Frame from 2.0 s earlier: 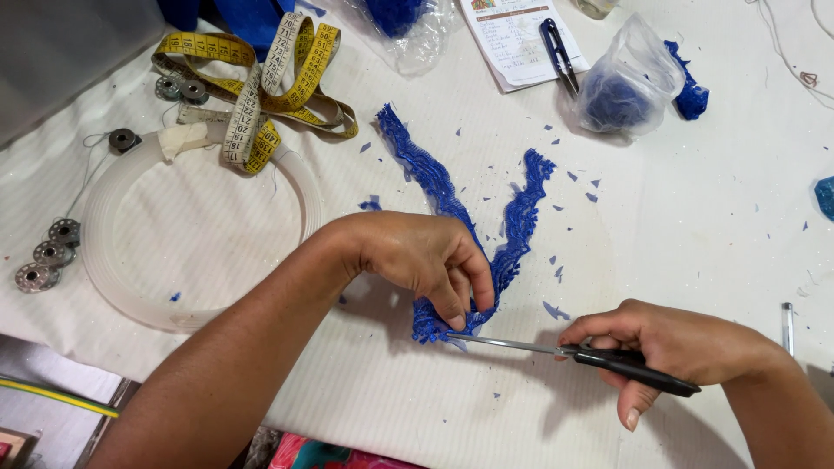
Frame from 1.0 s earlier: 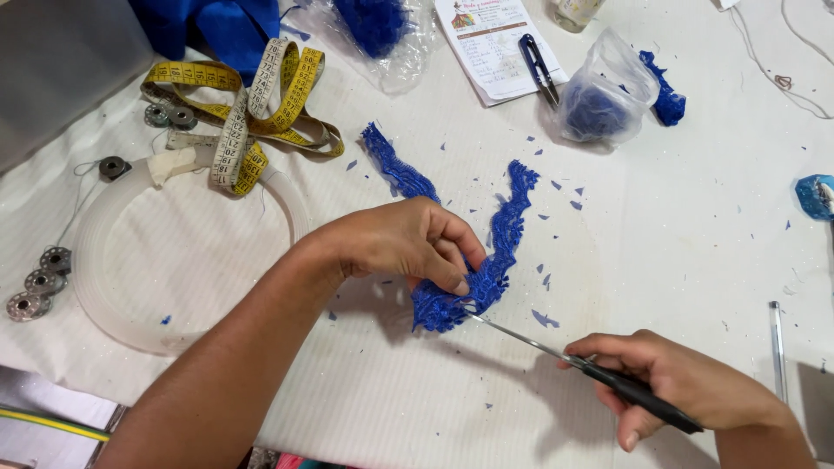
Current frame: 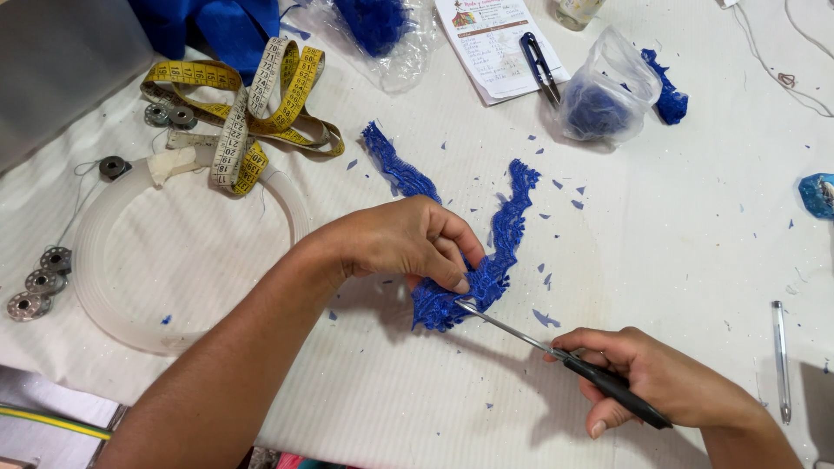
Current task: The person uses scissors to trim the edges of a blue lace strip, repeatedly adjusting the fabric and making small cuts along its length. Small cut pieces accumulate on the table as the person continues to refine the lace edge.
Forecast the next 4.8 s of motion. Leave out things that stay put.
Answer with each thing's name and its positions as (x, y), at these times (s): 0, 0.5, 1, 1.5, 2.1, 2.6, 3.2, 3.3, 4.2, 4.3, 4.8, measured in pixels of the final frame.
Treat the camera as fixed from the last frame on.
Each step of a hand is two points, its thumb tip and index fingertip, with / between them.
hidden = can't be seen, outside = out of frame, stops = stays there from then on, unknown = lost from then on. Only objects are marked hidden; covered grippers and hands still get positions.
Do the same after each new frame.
blue lace strip: (439, 307) (442, 307) (480, 266) (504, 231) (500, 234) (500, 244) (485, 248) (485, 249) (484, 250) (484, 250) (480, 243)
black-handled scissors: (566, 358) (568, 356) (601, 278) (567, 165) (545, 181) (586, 302) (562, 310) stops
left hand: (463, 287)/(479, 269) (466, 285)/(480, 269) (489, 239)/(489, 217) (499, 250)/(493, 223) (515, 264)/(509, 258) (500, 223)/(495, 202) (494, 230)/(494, 196) (495, 231)/(495, 193) (495, 232)/(497, 200) (498, 230)/(500, 197) (491, 204)/(488, 202)
right hand: (586, 434)/(544, 354) (586, 431)/(545, 352) (606, 337)/(572, 285) (535, 199)/(529, 169) (519, 232)/(531, 178) (590, 354)/(558, 299) (562, 360)/(537, 310) (561, 362)/(537, 311) (562, 365)/(540, 312) (564, 365)/(539, 313) (558, 373)/(538, 318)

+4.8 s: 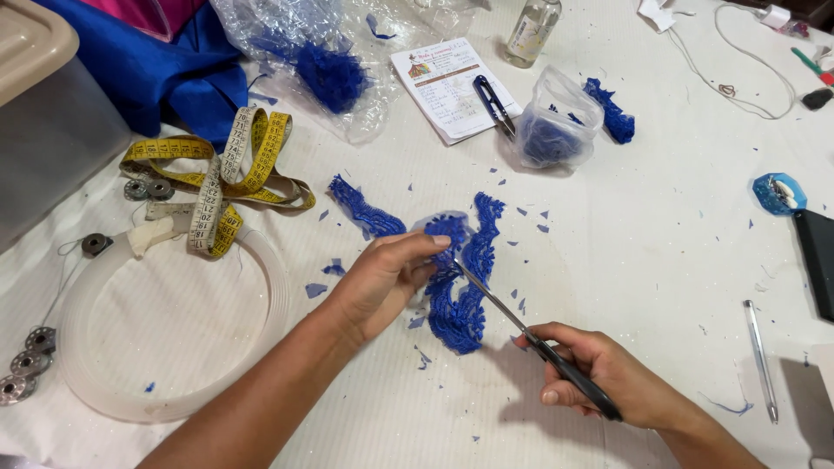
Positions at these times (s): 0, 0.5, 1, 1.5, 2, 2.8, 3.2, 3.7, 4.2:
black-handled scissors: (533, 339) (532, 334) (531, 336) (529, 336) (524, 336) (521, 334) (520, 334) (523, 332) (546, 327)
left hand: (448, 242)/(446, 240) (450, 254)/(448, 232) (448, 254)/(443, 230) (447, 250)/(436, 233) (446, 251)/(432, 228) (448, 252)/(434, 229) (449, 251)/(436, 229) (447, 252)/(434, 228) (444, 244)/(444, 232)
right hand: (536, 396)/(515, 342) (535, 391)/(515, 340) (535, 391)/(513, 342) (527, 391)/(512, 343) (525, 392)/(510, 342) (521, 391)/(508, 337) (517, 391)/(508, 337) (521, 391)/(510, 337) (556, 387)/(527, 331)

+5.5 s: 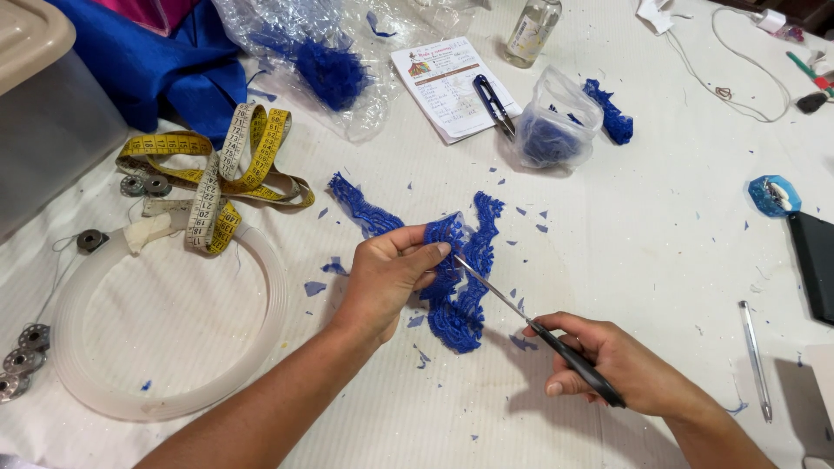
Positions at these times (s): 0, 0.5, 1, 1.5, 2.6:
left hand: (447, 246)/(446, 235) (446, 246)/(446, 233) (439, 237)/(436, 224) (441, 239)/(433, 227) (471, 253)/(480, 256)

